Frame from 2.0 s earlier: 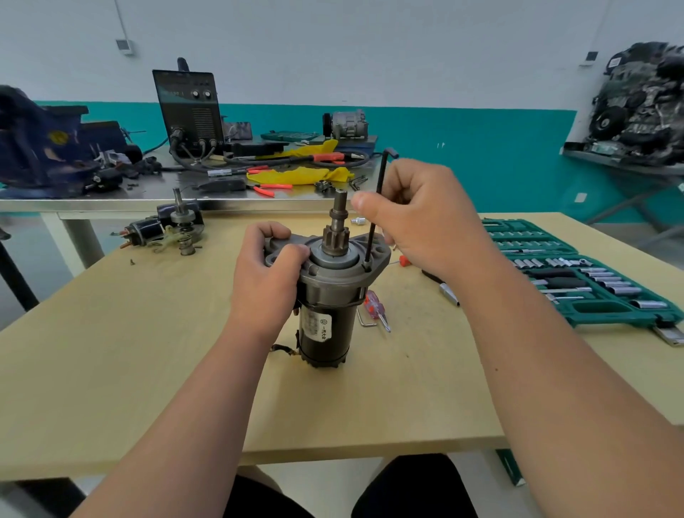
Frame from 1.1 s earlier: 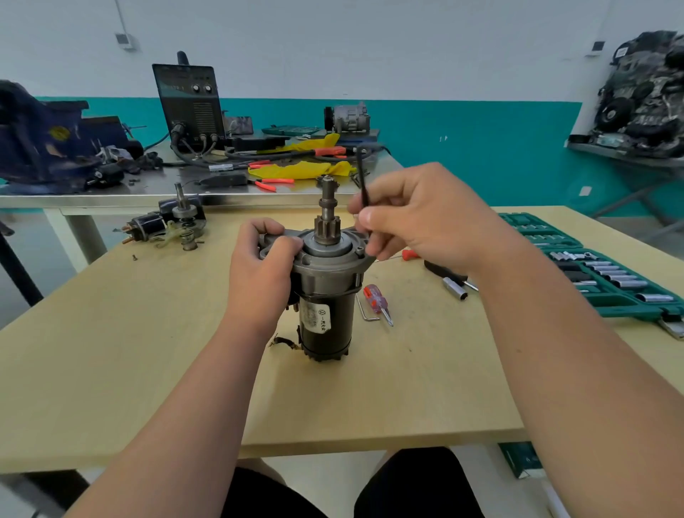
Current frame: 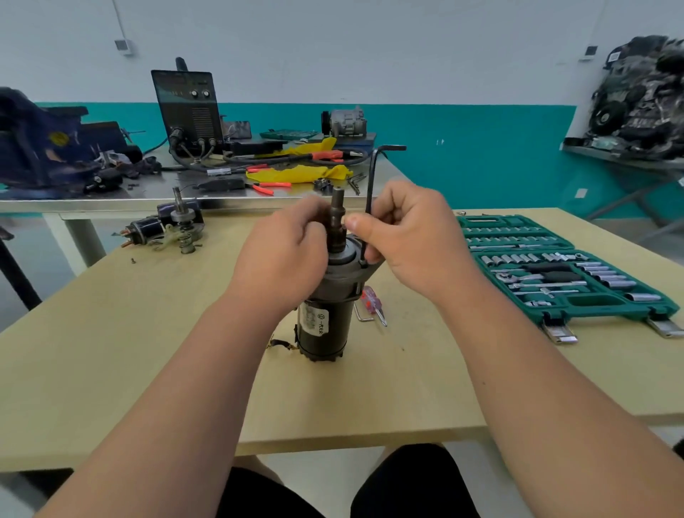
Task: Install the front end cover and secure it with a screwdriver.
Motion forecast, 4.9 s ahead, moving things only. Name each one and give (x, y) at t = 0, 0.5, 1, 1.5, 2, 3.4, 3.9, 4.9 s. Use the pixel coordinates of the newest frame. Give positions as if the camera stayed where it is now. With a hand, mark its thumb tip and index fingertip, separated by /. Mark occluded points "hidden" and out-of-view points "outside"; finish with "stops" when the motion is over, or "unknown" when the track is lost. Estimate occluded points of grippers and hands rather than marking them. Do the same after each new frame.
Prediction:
black and grey starter motor: (324, 290) (319, 290) (317, 290) (324, 293) (328, 294) (335, 295) stops
long black hex key: (370, 195) (360, 181) (354, 180) (359, 188) (362, 187) (370, 194) (370, 190) (373, 197)
left hand: (316, 222)/(341, 220) (365, 230)/(334, 154) (360, 230)/(348, 239) (365, 231)/(359, 243) (367, 232)/(367, 243) (382, 236)/(373, 250) (380, 234)/(370, 243) (379, 232)/(372, 243)
right hand: (344, 216)/(368, 224) (321, 203)/(352, 214) (345, 182)/(335, 182) (337, 183)/(352, 199) (349, 187)/(342, 186) (358, 177)/(358, 194) (347, 181)/(374, 202) (348, 192)/(375, 209)

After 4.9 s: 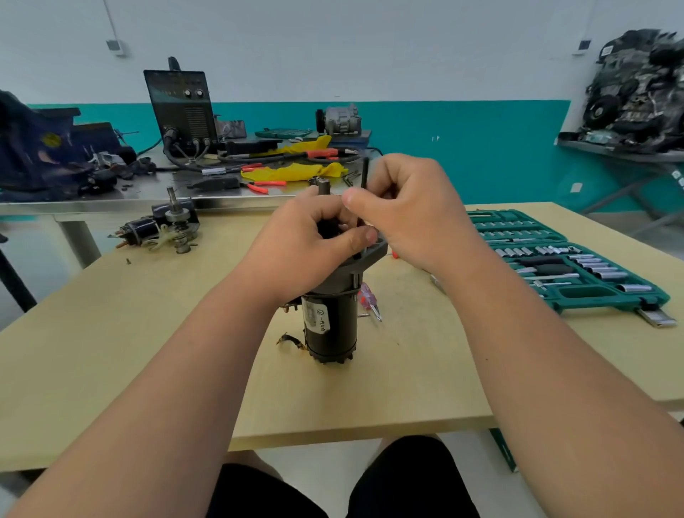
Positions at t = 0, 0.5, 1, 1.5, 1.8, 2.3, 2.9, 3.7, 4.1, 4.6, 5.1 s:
black and grey starter motor: (330, 293) (332, 295) (332, 295) (334, 296) (331, 296) (324, 295) (313, 299) (331, 284) (315, 286) stops
long black hex key: (362, 192) (360, 196) (372, 197) (365, 197) (422, 169) hidden hidden hidden hidden hidden hidden
small silver hex key: (361, 314) (361, 314) (361, 314) (361, 314) (361, 314) hidden hidden hidden hidden (334, 243) (342, 247)
left hand: (370, 227)/(363, 238) (369, 228)/(363, 245) (380, 231)/(377, 239) (384, 234)/(368, 243) (372, 221)/(365, 228) (315, 224)/(335, 213) (338, 222)/(349, 210) (346, 208)/(354, 202) (342, 187)/(349, 167) (360, 193)/(359, 168) (372, 188)/(369, 183)
right hand: (338, 188)/(365, 203) (343, 182)/(346, 200) (344, 188)/(378, 208) (349, 188)/(369, 214) (408, 158)/(398, 184) (365, 306)/(368, 303) (358, 285)/(362, 294) (354, 238)/(354, 238) (359, 245)/(350, 238) (347, 240)/(337, 239) (350, 230)/(341, 224)

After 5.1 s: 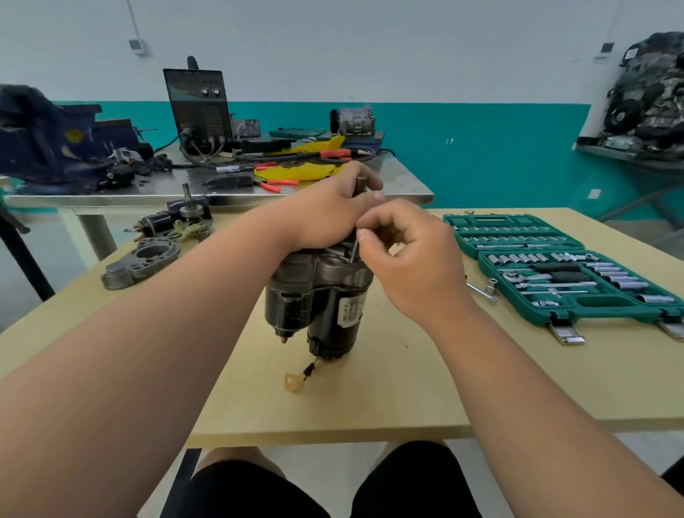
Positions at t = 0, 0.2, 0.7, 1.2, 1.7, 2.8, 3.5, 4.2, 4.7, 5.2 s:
long black hex key: hidden hidden hidden (432, 296) (423, 287) (369, 197) (372, 194) (379, 193) (369, 194) (365, 194)
left hand: (386, 188)/(383, 184) (378, 175)/(388, 195) (366, 194)/(351, 194) (354, 231)/(350, 219) (321, 229)/(340, 223) (344, 224)/(342, 239) (367, 242)/(364, 249) (374, 243)/(362, 244) (374, 241)/(361, 243) (367, 244)/(357, 248)
right hand: (362, 230)/(354, 224) (357, 232)/(351, 228) (353, 246)/(344, 252) (462, 300)/(465, 302) (425, 290)/(428, 301) (356, 214)/(353, 218) (353, 198)/(358, 211) (349, 187)/(378, 215) (356, 193)/(366, 208) (346, 198)/(362, 218)

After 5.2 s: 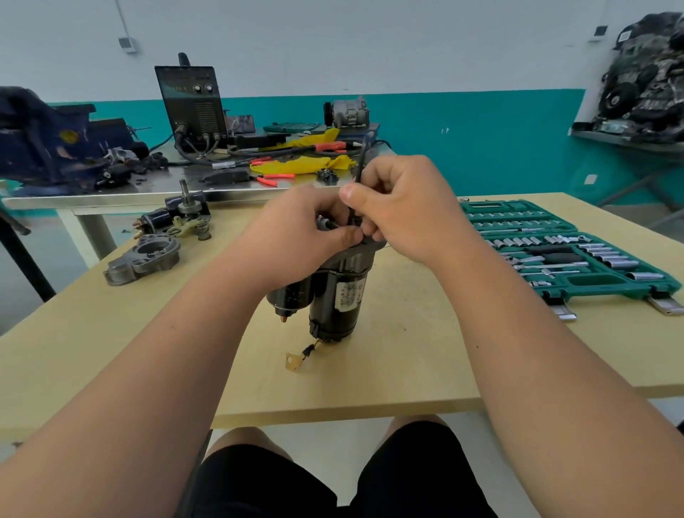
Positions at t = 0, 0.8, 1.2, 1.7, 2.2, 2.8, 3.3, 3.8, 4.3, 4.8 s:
long black hex key: (358, 179) (351, 179) (363, 179) (383, 218) (372, 227) (358, 225) (355, 226) (352, 227) (365, 235) (389, 247)
left hand: (362, 228)/(352, 232) (360, 227)/(342, 226) (358, 222)/(359, 226) (323, 211)/(344, 198) (323, 218)/(345, 204) (329, 226)/(347, 199) (326, 227)/(344, 200) (318, 228)/(338, 203) (324, 232)/(344, 198) (309, 228)/(334, 199)
right hand: (340, 184)/(356, 202) (334, 177)/(353, 204) (342, 177)/(370, 205) (380, 223)/(360, 217) (348, 216)/(337, 221) (351, 214)/(368, 240) (354, 211)/(368, 228) (340, 219)/(342, 238) (347, 227)/(340, 235) (343, 232)/(339, 234)

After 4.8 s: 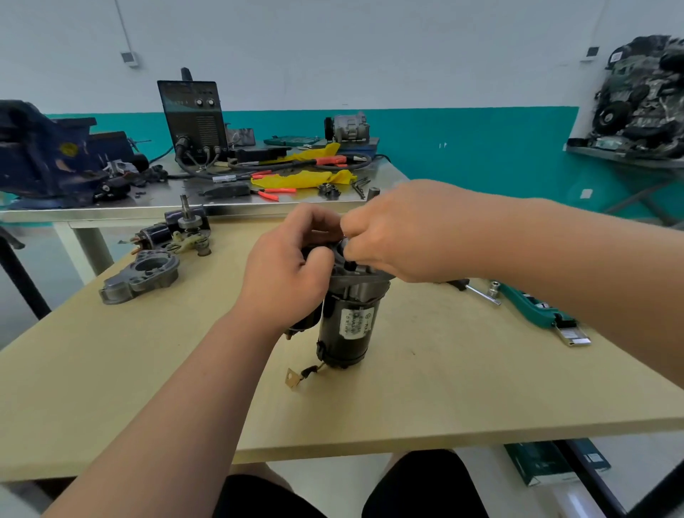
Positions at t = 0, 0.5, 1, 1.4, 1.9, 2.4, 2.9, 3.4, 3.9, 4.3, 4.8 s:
black and grey starter motor: (347, 301) (343, 305) (349, 303) (355, 310) (350, 309) (350, 306) (330, 298) (329, 308) (309, 293) (309, 286) (317, 278)
long black hex key: (402, 273) (431, 289) (398, 290) (410, 290) (383, 289) (363, 251) (342, 220) (358, 263) (352, 230) (357, 236) (364, 220)
left hand: (318, 252)/(345, 222) (320, 251)/(340, 218) (307, 303)/(317, 246) (316, 308)/(321, 265) (304, 301)/(316, 262) (309, 280)/(327, 228) (286, 261)/(300, 226) (257, 278)/(244, 277) (312, 212)/(317, 225) (329, 195)/(322, 216) (340, 187)/(326, 212)
right hand: (353, 257)/(349, 258) (338, 247)/(359, 255) (404, 224)/(383, 225) (441, 230)/(417, 226) (422, 233)/(400, 223) (358, 225)/(347, 238) (333, 209)/(343, 227) (365, 244)/(349, 250) (356, 223)/(335, 222) (342, 233)/(335, 244) (348, 216)/(349, 233)

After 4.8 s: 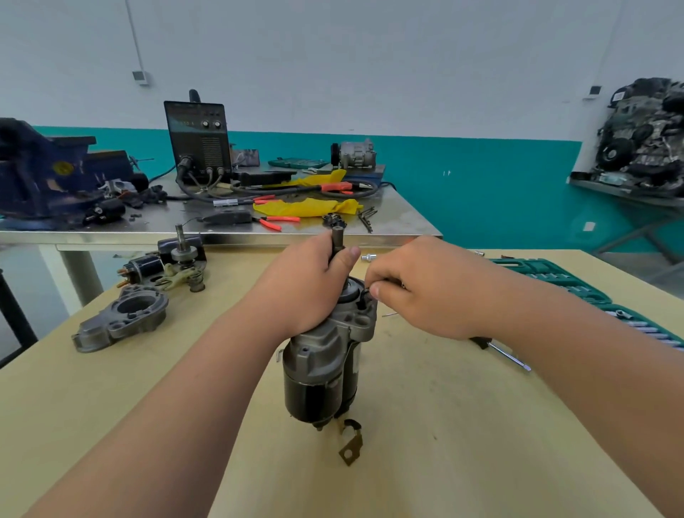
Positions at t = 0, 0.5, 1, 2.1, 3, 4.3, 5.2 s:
black and grey starter motor: (325, 348) (321, 347) (319, 342) (329, 344) (320, 342) (327, 329) (334, 331)
long black hex key: (385, 282) (386, 289) (381, 287) (373, 278) (378, 286) (362, 253) (369, 265)
left hand: (356, 242)/(339, 268) (357, 245)/(347, 267) (364, 242)/(351, 267) (361, 239)/(351, 265) (362, 250)/(357, 272) (371, 258)/(372, 274) (371, 256)/(379, 271)
right hand: (366, 278)/(366, 295) (351, 296)/(343, 305) (356, 294)/(348, 304) (350, 274)/(377, 292) (348, 295)/(348, 310) (365, 204)/(358, 203) (358, 199)/(369, 209)

